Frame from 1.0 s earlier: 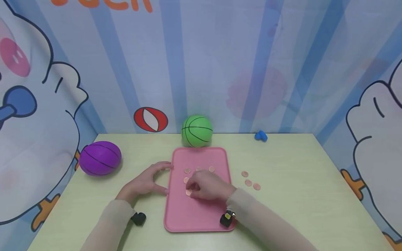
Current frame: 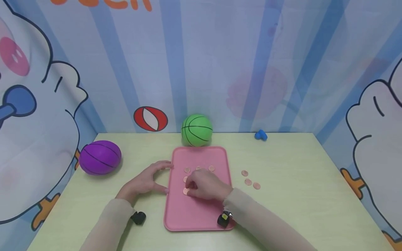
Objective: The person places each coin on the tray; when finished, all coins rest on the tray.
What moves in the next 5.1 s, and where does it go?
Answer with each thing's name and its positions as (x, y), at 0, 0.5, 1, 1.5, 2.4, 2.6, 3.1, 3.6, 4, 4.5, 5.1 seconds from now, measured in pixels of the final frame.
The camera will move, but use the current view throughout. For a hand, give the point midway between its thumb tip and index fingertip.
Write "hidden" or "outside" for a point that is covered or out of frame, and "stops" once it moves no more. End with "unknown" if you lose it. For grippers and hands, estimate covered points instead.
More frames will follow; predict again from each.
right hand: (187, 186) (190, 184) (212, 172) (235, 165) (240, 170) stops

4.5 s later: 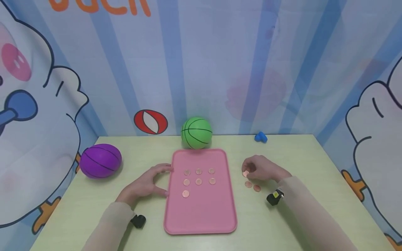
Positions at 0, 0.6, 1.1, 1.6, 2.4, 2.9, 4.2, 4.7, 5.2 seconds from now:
copper coin: (246, 174) (245, 173) (245, 173) (245, 173) (246, 174) (242, 171) (207, 189) (204, 193) (204, 192)
right hand: (242, 171) (241, 170) (239, 169) (239, 170) (240, 171) (236, 170) (205, 186) stops

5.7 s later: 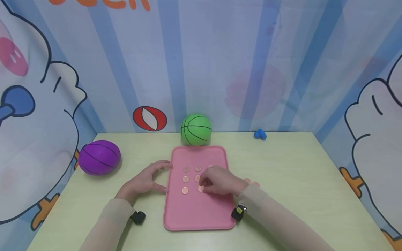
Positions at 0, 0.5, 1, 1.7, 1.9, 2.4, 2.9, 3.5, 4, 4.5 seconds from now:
right hand: (201, 183) (199, 184) (198, 184) (205, 177) (215, 173) (238, 172) (242, 177) stops

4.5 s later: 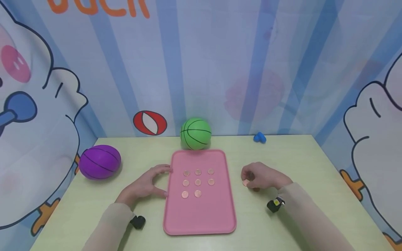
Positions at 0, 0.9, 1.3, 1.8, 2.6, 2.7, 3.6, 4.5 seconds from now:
copper coin: (246, 183) (243, 180) (243, 179) (244, 180) (242, 180) (241, 179) (222, 182) (215, 192)
right hand: (242, 179) (239, 177) (237, 176) (237, 176) (237, 177) (236, 176) (219, 179) (213, 187)

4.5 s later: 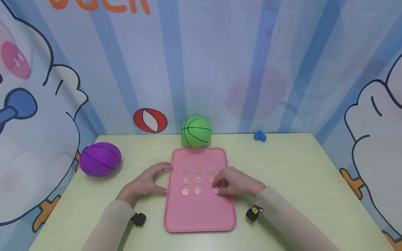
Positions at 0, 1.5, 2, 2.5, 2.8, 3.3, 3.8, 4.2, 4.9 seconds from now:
right hand: (213, 185) (211, 186) (217, 180) (240, 178) (247, 178) stops

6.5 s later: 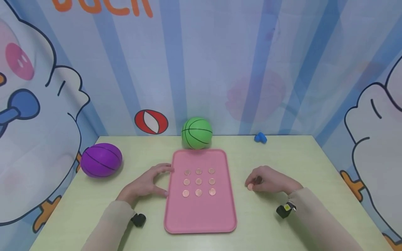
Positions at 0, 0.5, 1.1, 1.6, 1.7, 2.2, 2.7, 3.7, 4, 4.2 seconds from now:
copper coin: (250, 187) (251, 187) (250, 187) (250, 187) (250, 187) (238, 182) (220, 185) (189, 201) stops
right hand: (244, 182) (244, 182) (245, 182) (245, 183) (244, 182) (233, 179) (217, 182) (190, 196) stops

